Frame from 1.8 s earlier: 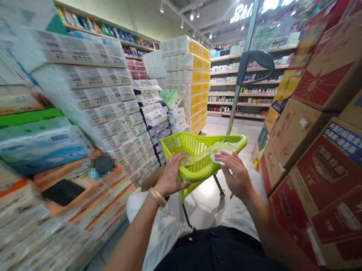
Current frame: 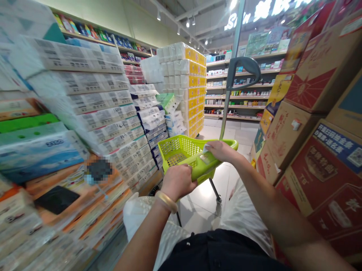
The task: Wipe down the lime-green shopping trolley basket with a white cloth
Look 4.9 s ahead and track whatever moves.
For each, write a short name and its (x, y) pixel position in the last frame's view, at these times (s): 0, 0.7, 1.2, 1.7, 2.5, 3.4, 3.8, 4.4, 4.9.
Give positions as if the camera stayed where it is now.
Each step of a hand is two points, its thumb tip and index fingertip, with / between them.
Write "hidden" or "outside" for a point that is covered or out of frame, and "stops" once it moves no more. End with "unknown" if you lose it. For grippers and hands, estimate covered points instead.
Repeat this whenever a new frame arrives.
white cloth: (205, 150) (197, 153) (199, 154) (210, 164) (209, 171) (200, 169) (201, 168) (208, 164) (211, 158)
right hand: (204, 147)/(204, 154) (200, 150)/(198, 155) (202, 152)/(201, 157) (215, 170)/(207, 166) (216, 179)/(205, 173) (208, 176)/(197, 170) (198, 175)/(193, 169) (205, 163)/(202, 163) (209, 156)/(204, 155)

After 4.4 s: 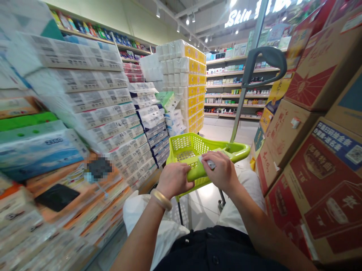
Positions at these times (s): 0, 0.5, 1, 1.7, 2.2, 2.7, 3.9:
white cloth: (206, 162) (210, 156) (211, 155) (197, 155) (201, 154) (207, 161) (208, 163)
right hand: (204, 161)/(201, 161) (207, 154)/(203, 153) (209, 154)/(204, 153) (196, 154)/(199, 159) (199, 151)/(201, 158) (207, 161)/(201, 157) (209, 173)/(200, 165)

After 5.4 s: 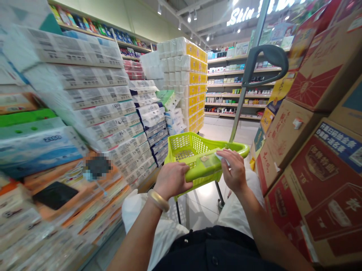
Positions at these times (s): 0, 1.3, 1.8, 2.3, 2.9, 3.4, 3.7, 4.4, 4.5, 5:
white cloth: (222, 157) (223, 160) (224, 159) (221, 162) (213, 162) (217, 161) (223, 161) (225, 157) (225, 156) (221, 162)
left hand: (191, 182)/(185, 179) (184, 178)/(183, 159) (207, 171)/(202, 151) (206, 172)/(200, 153) (205, 172)/(199, 153) (204, 172)/(199, 153) stops
right hand: (222, 160)/(215, 155) (222, 158)/(216, 155) (221, 161)/(215, 155) (220, 163)/(213, 156) (214, 168)/(207, 161) (216, 167)/(209, 160) (223, 163)/(216, 156) (227, 159)/(220, 155) (226, 159)/(219, 154) (218, 165)/(212, 158)

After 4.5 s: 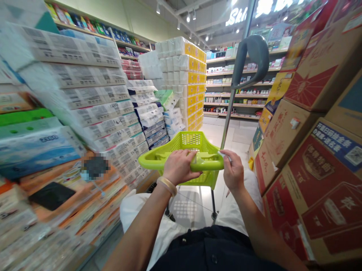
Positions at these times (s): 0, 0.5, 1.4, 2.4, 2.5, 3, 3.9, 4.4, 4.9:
lime-green shopping trolley: (191, 151) (191, 151) (191, 151) (191, 151) (191, 151) (191, 151) (192, 154) (191, 158) (190, 154)
white cloth: (223, 156) (218, 162) (223, 162) (225, 160) (230, 158) (228, 160) (224, 161) (218, 169) (217, 168)
left hand: (200, 173)/(197, 153) (200, 173)/(197, 153) (199, 174)/(196, 154) (198, 174)/(195, 154) (198, 174)/(195, 154) (199, 174)/(195, 154) (198, 169)/(192, 157) (182, 157)/(183, 151) (209, 164)/(211, 159)
right hand: (223, 158)/(217, 154) (215, 165)/(209, 158) (223, 163)/(217, 157) (227, 164)/(223, 156) (231, 161)/(227, 153) (233, 159)/(227, 152) (231, 161)/(223, 160) (225, 169)/(217, 169) (217, 167)/(211, 167)

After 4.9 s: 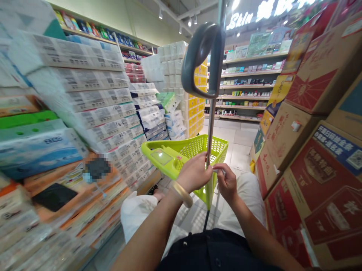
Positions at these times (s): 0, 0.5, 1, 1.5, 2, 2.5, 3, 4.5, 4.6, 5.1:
white cloth: (218, 170) (205, 170) (198, 173) (200, 172) (199, 172) (198, 175) (195, 173) (198, 170) (193, 174) (196, 174)
left hand: (211, 167)/(212, 161) (193, 171)/(198, 165) (191, 173)/(194, 169) (190, 178)/(193, 170) (191, 177)/(192, 171) (194, 178)/(193, 171) (190, 178)/(193, 169) (187, 178)/(183, 176) stops
right hand: (218, 170)/(213, 169) (204, 171)/(198, 166) (198, 176)/(192, 169) (202, 177)/(205, 159) (201, 178)/(200, 174) (195, 180)/(193, 184) (194, 178)/(191, 165) (197, 169)/(190, 170) (195, 174)/(188, 171) (199, 179)/(193, 169)

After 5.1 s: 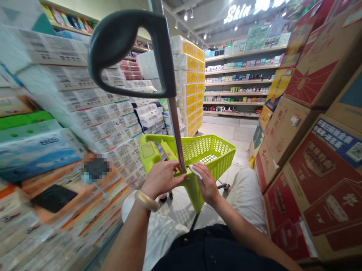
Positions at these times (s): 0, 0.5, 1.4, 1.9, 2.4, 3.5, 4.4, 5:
lime-green shopping trolley: (192, 157) (192, 157) (191, 162) (191, 159) (187, 160) (185, 162) stops
white cloth: (196, 172) (201, 178) (213, 167) (204, 168) (193, 170) (201, 168) (204, 168) (192, 173)
left hand: (185, 175)/(181, 173) (183, 175)/(180, 173) (161, 167)/(164, 158) (199, 177)/(201, 160) (189, 178)/(188, 170) (185, 179)/(186, 172) stops
right hand: (199, 177)/(192, 167) (203, 184)/(197, 174) (212, 172)/(206, 164) (203, 170)/(196, 165) (198, 175)/(191, 166) (202, 173)/(195, 164) (204, 173)/(198, 165) (198, 179)/(190, 168)

